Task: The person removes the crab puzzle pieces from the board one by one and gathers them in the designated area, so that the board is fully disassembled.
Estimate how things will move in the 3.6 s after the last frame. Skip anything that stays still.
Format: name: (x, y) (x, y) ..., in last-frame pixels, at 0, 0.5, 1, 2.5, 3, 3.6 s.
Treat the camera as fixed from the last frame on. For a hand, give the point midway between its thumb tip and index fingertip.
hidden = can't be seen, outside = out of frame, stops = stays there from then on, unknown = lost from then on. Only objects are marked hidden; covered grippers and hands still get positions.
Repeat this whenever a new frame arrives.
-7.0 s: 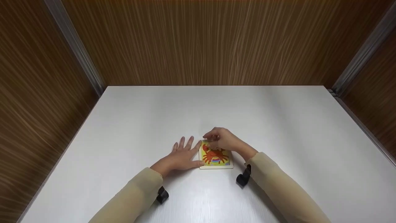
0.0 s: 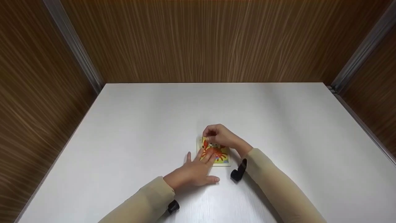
yellow puzzle piece with red crab claw: (205, 142) (206, 142) (205, 142) (204, 138) (209, 135) (229, 134)
right hand: (208, 137) (209, 137) (208, 137) (211, 133) (215, 130) (235, 128)

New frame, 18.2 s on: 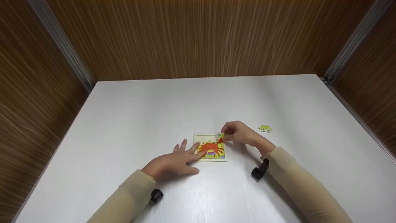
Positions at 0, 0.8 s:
puzzle piece with red claw and blue patch: (221, 138) (232, 132)
right hand: (226, 136) (237, 129)

